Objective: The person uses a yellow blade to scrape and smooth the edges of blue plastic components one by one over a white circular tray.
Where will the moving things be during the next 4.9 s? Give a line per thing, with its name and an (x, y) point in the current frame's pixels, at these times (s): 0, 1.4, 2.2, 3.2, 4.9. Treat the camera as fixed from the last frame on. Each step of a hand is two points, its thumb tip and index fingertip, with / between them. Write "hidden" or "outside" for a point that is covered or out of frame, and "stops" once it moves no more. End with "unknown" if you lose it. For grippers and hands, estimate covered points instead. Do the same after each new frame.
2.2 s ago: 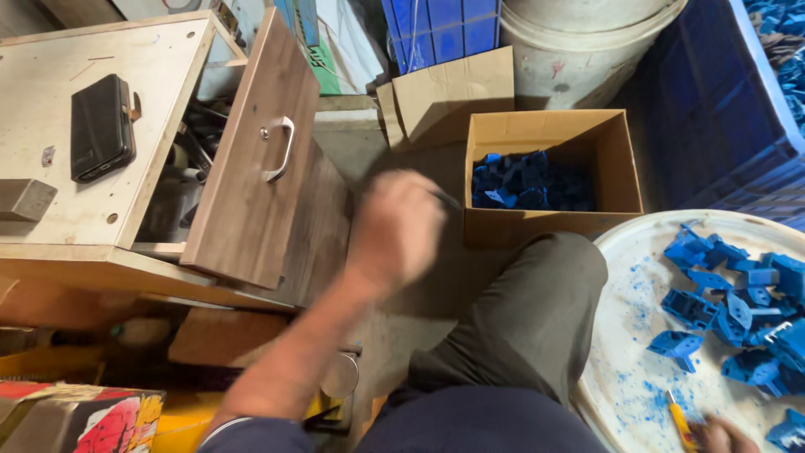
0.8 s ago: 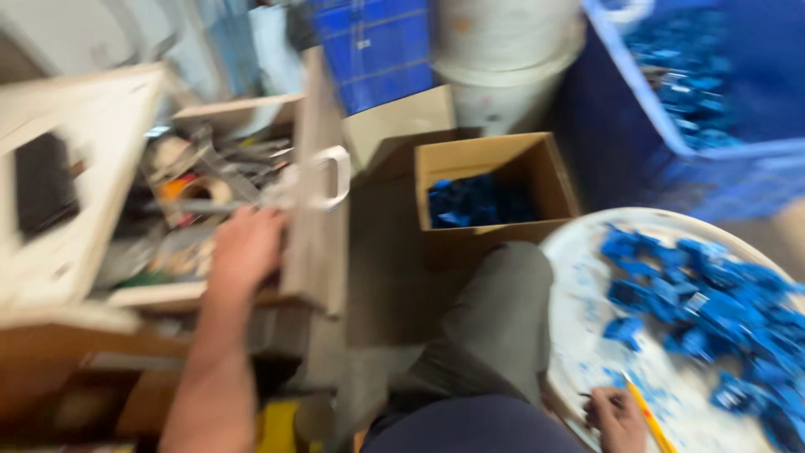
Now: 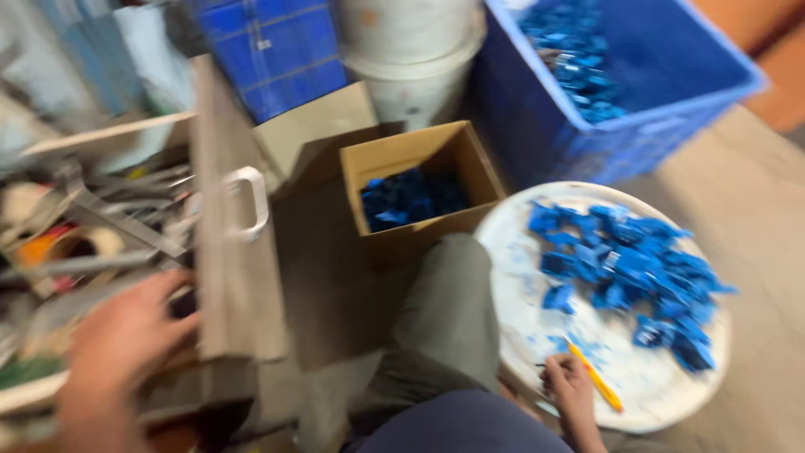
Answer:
small black round container: (184, 303) (461, 334) (452, 324) (453, 325) hidden
thin dark blade strip: (542, 366) hidden (478, 322) hidden hidden
yellow craft knife: (595, 377) (595, 377) (595, 377) (595, 377) (610, 415)
left hand: (197, 324)/(190, 282) (474, 356)/(474, 311) (458, 351)/(453, 314) (461, 351)/(453, 315) (377, 295)/(363, 261)
right hand: (551, 360)/(551, 363) (468, 330)/(465, 337) (471, 331)/(474, 316) (484, 320)/(478, 316) (594, 427)/(600, 422)

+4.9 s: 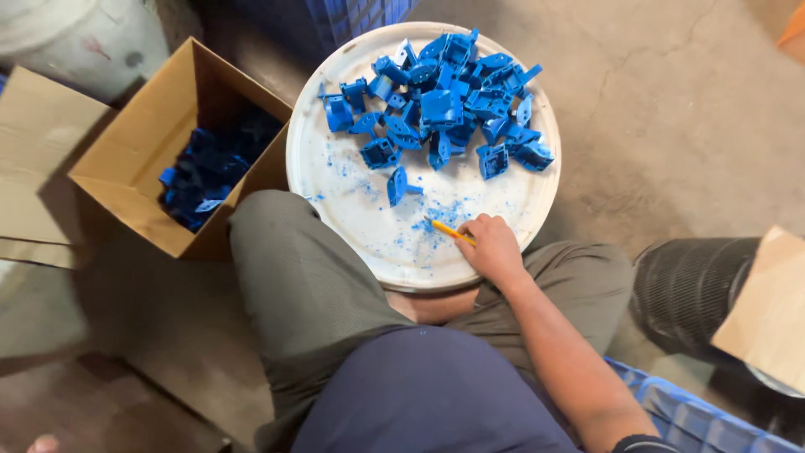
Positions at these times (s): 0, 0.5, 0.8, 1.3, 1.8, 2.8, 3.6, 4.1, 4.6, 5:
yellow craft knife: (455, 233) (441, 199) (427, 222) (422, 208) (418, 212) (395, 213) (401, 224) (404, 229) (400, 238) (399, 219)
blue plastic component: (400, 186) (400, 186) (400, 186) (400, 186) (338, 207) (372, 230) (380, 238) (381, 239) (379, 233) (369, 223)
right hand: (459, 241)/(461, 233) (444, 217)/(447, 204) (417, 234)/(420, 223) (422, 223)/(420, 214) (422, 223)/(418, 209) (373, 252)/(387, 211) (380, 262)/(401, 226) (380, 263)/(405, 232) (378, 253)/(406, 242) (380, 229)/(395, 229)

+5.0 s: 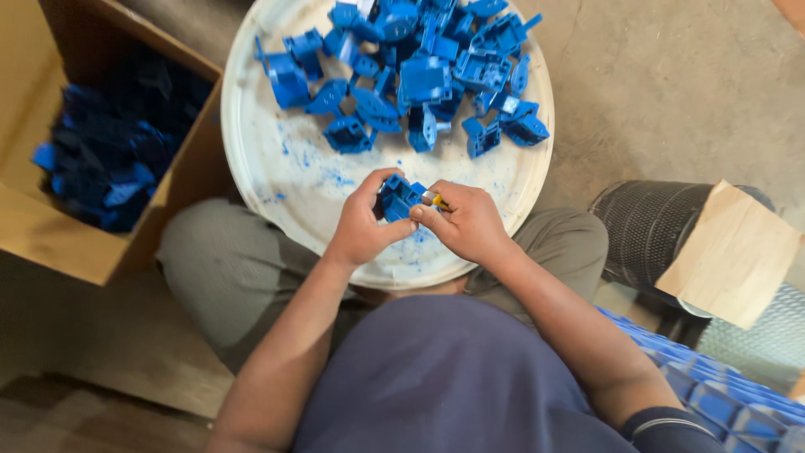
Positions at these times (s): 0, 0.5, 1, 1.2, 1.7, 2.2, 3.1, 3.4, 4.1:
yellow craft knife: (439, 201) (415, 177) (415, 179) (414, 184) (416, 183) (417, 185) (414, 193) (418, 203) (417, 193)
left hand: (415, 221)/(405, 176) (357, 162)/(383, 176) (360, 160)/(384, 177) (362, 161)/(385, 178) (364, 160)/(388, 178) (366, 161)/(390, 178) (374, 162)/(391, 182) (368, 161)/(379, 185) (377, 165)/(380, 188)
right hand: (413, 211)/(428, 209) (382, 215)/(412, 179) (381, 217)/(419, 189) (381, 217)/(421, 192) (382, 218)/(424, 194) (382, 216)/(423, 197) (383, 215)/(422, 201) (388, 219)/(421, 211) (390, 213)/(427, 199)

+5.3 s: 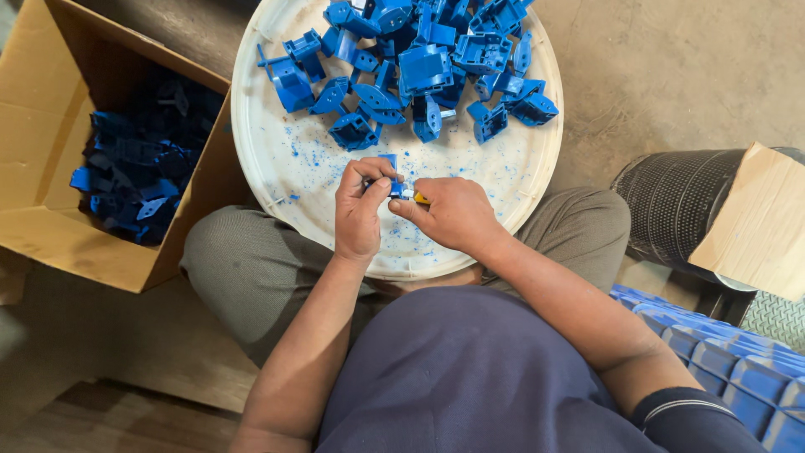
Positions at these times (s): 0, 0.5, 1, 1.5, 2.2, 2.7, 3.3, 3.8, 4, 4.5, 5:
blue plastic component: (391, 180) (391, 199) stops
left hand: (385, 185)/(380, 183) (374, 169)/(388, 183) (378, 169)/(389, 185) (382, 168)/(391, 185) (383, 166)/(391, 185) (383, 166)/(391, 185) (381, 165)/(387, 185) (382, 164)/(388, 185) stops
right hand: (392, 209)/(428, 212) (395, 228)/(421, 193) (388, 240)/(418, 194) (389, 237)/(423, 196) (389, 243)/(423, 195) (388, 240)/(419, 195) (391, 236)/(420, 200) (391, 237)/(423, 203) (391, 234)/(419, 211) (392, 235)/(419, 202) (389, 241)/(416, 198)

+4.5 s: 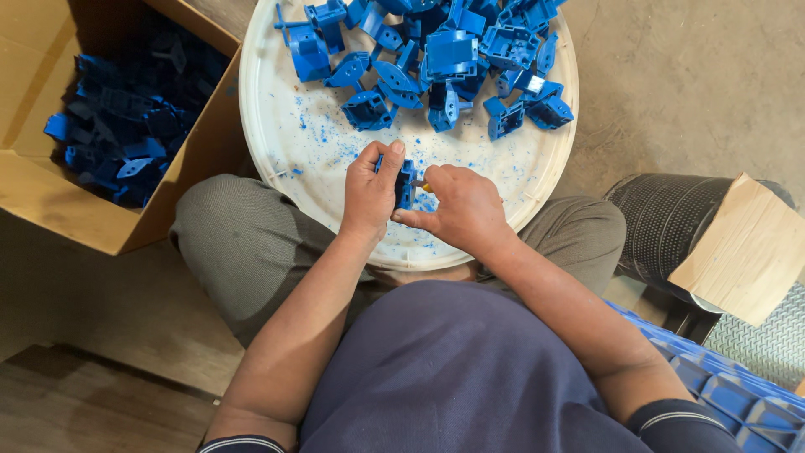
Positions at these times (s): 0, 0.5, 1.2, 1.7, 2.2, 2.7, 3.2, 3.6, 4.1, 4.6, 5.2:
yellow craft knife: (428, 187) (425, 183) (425, 200) (433, 190) (431, 190) (438, 195) (455, 91) (451, 109) (446, 128) (449, 118) (453, 117)
blue plastic component: (405, 184) (402, 184) (401, 181) (397, 175) (401, 176) (403, 170) (417, 100) (417, 98) (404, 84) (418, 93) (418, 97)
left hand: (397, 145)/(398, 169) (394, 141)/(394, 165) (387, 139)/(389, 165) (365, 149)/(375, 154) (369, 152)/(379, 154) (367, 136)/(384, 143) (417, 47)/(417, 63) (417, 39)/(417, 52) (389, 20)/(388, 50) (425, 34)/(404, 52) (415, 33)/(403, 57)
right hand: (398, 220)/(429, 190) (395, 225)/(427, 185) (394, 219)/(431, 206) (404, 210)/(428, 198) (404, 204)/(432, 200) (425, 198)/(435, 201) (466, 98)/(462, 97) (441, 72)/(452, 75) (420, 147)/(431, 118) (408, 139)/(437, 113) (410, 136)/(440, 116)

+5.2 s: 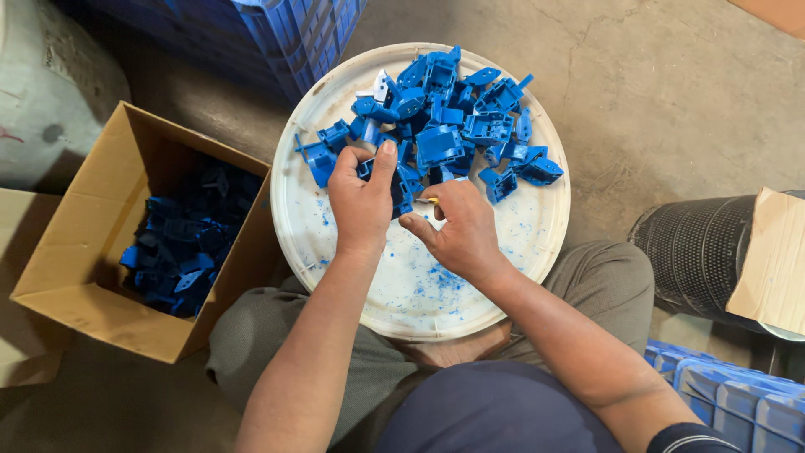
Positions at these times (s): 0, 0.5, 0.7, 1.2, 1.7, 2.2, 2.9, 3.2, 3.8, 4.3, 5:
yellow craft knife: (433, 199) (430, 200) (428, 200) (422, 199) (429, 199) (421, 213) (441, 206) (453, 195) (437, 202) stops
blue plastic component: (401, 189) (401, 189) (400, 190) (404, 185) (402, 189) (406, 202) (415, 194) (419, 201) (409, 209) stops
left hand: (389, 144)/(384, 162) (389, 145)/(386, 167) (389, 146)/(385, 166) (391, 144)/(385, 168) (389, 144)/(385, 167) (408, 159)/(394, 176) (409, 153)/(412, 160) (405, 164)/(410, 152) (412, 173)/(408, 156) (414, 173)/(409, 159) (413, 172)/(407, 164)
right hand: (399, 221)/(424, 200) (399, 221)/(421, 201) (399, 221)/(420, 200) (399, 218)/(416, 198) (399, 226)/(419, 199) (393, 235)/(424, 215) (412, 218)/(428, 207) (427, 200)/(439, 198) (409, 241)/(427, 198) (400, 247)/(428, 208) (399, 248)/(431, 208)

